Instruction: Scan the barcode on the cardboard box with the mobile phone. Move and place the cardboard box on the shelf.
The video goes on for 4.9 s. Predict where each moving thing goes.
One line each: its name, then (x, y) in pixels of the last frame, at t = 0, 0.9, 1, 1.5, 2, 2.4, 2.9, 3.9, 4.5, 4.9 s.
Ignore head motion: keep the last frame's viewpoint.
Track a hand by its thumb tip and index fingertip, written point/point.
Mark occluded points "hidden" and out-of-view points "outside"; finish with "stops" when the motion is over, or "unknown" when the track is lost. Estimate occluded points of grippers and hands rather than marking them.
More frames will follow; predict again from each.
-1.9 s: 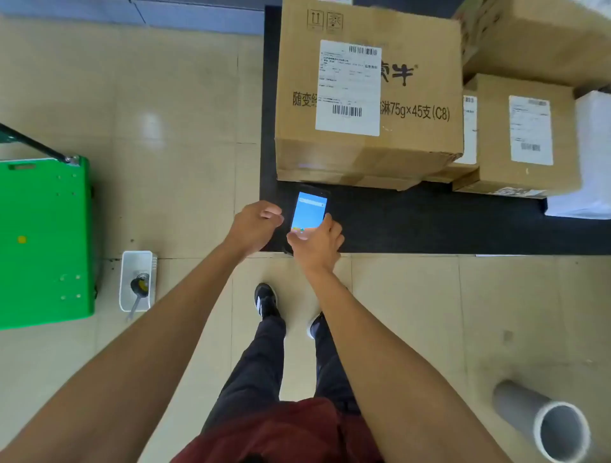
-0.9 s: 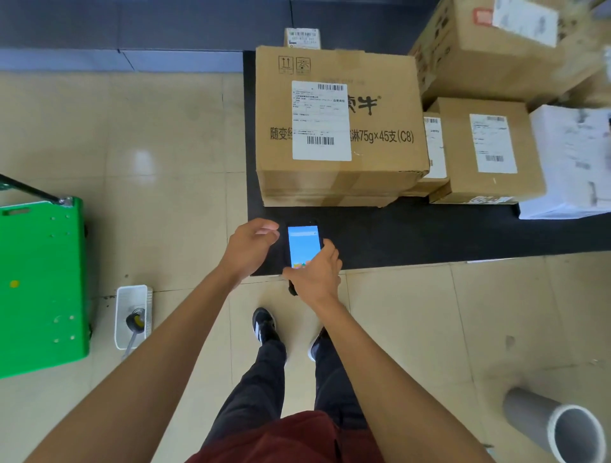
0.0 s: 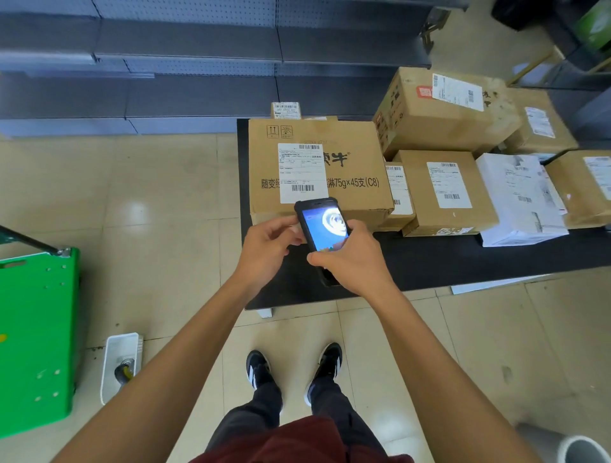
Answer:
black mobile phone: (325, 234) (331, 249) (330, 249) (306, 266) (290, 277) (289, 274) (290, 282) stops
large cardboard box with Chinese print: (318, 170) (318, 170) (318, 170) (318, 170) (318, 170) (318, 170) (318, 170) (315, 169) (320, 157) (389, 145)
left hand: (299, 226)/(308, 217) (301, 239)/(311, 233) (300, 240)/(309, 234) (278, 263)/(279, 256) (258, 283)/(262, 275) (262, 273)/(267, 266) (260, 234)/(259, 222) (280, 218)/(275, 177) (272, 217)/(268, 172) (322, 205)/(329, 150)
right hand: (309, 257)/(340, 228) (315, 271)/(344, 242) (314, 273)/(343, 243) (290, 290)/(323, 255) (273, 296)/(305, 272) (274, 292)/(305, 270) (324, 252)/(334, 230) (341, 218)/(364, 176) (348, 219)/(379, 172) (405, 224)/(460, 179)

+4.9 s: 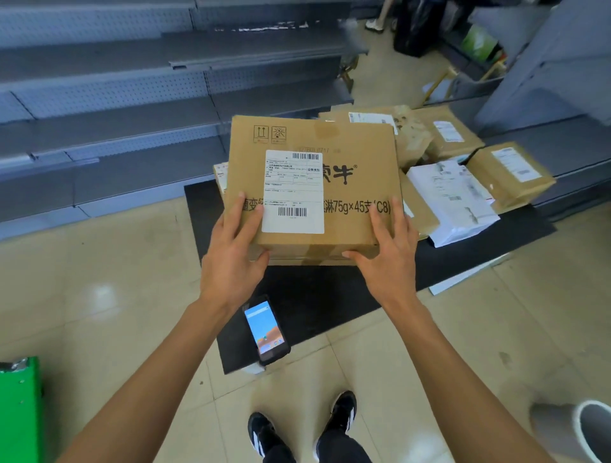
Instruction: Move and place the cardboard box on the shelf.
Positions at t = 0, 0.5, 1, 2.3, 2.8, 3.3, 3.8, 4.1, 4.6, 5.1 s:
large cardboard box with Chinese print: (313, 188) (475, 190) outside outside outside outside outside outside outside outside
left hand: (266, 255)/(258, 207) (396, 245)/(412, 191) (572, 245)/(610, 193) outside outside outside outside outside outside outside
right hand: (346, 252)/(377, 204) (478, 267)/(535, 227) outside outside outside outside outside outside outside outside

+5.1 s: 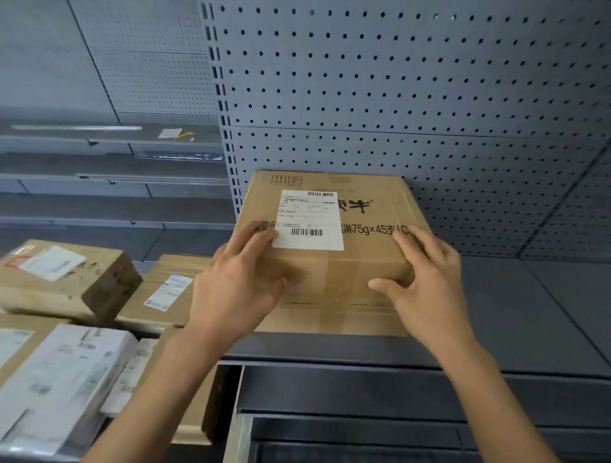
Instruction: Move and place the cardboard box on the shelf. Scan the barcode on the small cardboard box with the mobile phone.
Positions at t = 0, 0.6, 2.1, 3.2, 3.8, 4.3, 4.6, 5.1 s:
large cardboard box with Chinese print: (329, 248) (331, 260) (271, 301) hidden hidden hidden hidden hidden
left hand: (284, 279)/(275, 230) (283, 280)/(272, 234) outside outside outside outside outside outside
right hand: (369, 279)/(397, 229) (368, 280)/(395, 232) (57, 363)/(54, 305) outside outside outside outside outside

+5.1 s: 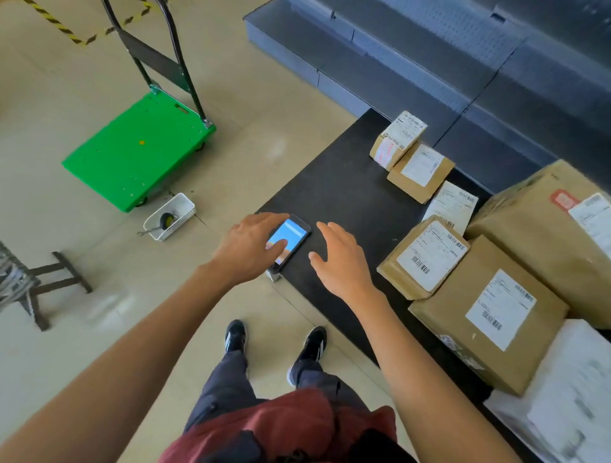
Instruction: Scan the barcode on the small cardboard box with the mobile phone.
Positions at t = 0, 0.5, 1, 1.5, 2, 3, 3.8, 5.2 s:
black mobile phone: (287, 241) (287, 241) (287, 241) (290, 239) (337, 260) (401, 313) (374, 295) (345, 279)
left hand: (281, 239)/(285, 214) (263, 234)/(271, 216) (258, 222)/(268, 212) (253, 225)/(263, 214) (297, 237)/(307, 224) (384, 279)/(398, 264) (368, 258)/(380, 247) (357, 249)/(367, 240)
right hand: (310, 251)/(320, 223) (281, 259)/(308, 246) (257, 242)/(305, 245) (263, 249)/(308, 241) (309, 265)/(356, 265) (379, 316)/(413, 322) (349, 299)/(395, 300) (385, 265)/(424, 267)

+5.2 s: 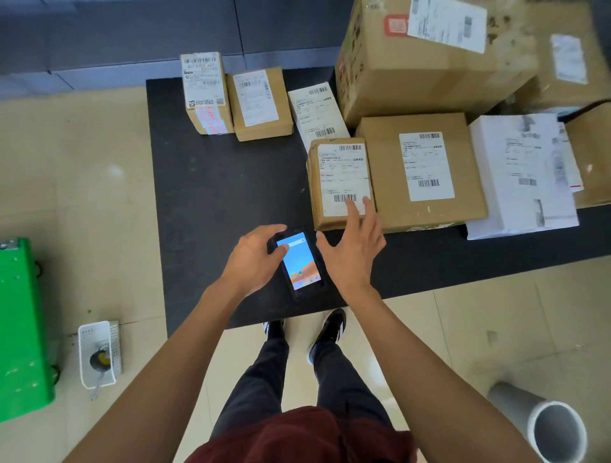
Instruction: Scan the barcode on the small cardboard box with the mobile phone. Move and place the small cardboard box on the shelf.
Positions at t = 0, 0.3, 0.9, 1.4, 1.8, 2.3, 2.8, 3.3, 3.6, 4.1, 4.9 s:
small brown cardboard box with label: (341, 181) (339, 179) (325, 187) (394, 157) outside outside outside outside outside outside outside
left hand: (285, 246)/(284, 226) (300, 230)/(298, 213) (288, 230)/(288, 214) (333, 206)/(333, 175) (501, 197)/(520, 159) outside outside outside outside outside outside
right hand: (320, 232)/(349, 202) (315, 218)/(354, 183) (306, 228)/(337, 189) (361, 204)/(421, 160) (552, 213)/outside outside outside outside outside outside outside

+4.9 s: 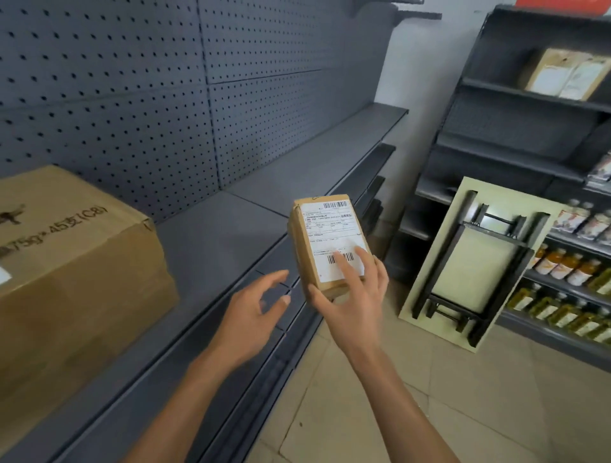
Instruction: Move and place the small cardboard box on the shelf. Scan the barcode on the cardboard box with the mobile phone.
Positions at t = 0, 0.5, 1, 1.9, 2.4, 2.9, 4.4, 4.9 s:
small brown cardboard box with label: (329, 243) (263, 206) (204, 215) (192, 213) (192, 213) (192, 213) hidden hidden
left hand: (286, 296)/(288, 271) (247, 256)/(243, 236) (231, 250)/(218, 234) (221, 253)/(204, 238) (195, 374)/(163, 356) unknown
right hand: (312, 288)/(336, 253) (255, 232)/(269, 206) (217, 223)/(220, 202) (217, 212)/(212, 190) (200, 273)/(179, 251) outside unknown

